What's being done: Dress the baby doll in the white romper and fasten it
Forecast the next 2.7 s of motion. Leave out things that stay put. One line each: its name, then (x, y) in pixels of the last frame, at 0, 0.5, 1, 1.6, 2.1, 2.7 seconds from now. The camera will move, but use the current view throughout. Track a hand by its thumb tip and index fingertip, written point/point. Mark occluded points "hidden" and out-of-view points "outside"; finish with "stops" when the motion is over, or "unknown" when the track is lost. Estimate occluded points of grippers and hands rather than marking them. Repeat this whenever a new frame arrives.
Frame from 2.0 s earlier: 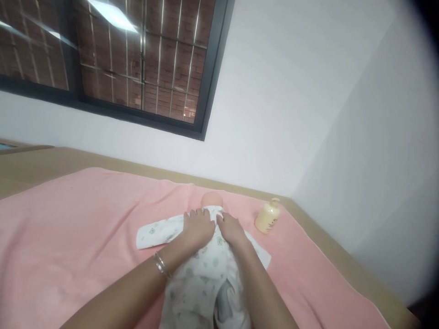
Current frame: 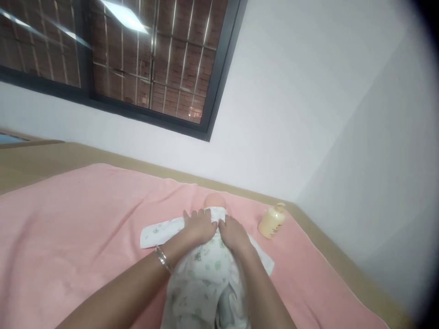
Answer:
left hand: (215, 221)/(209, 213) (214, 214)/(208, 216) stops

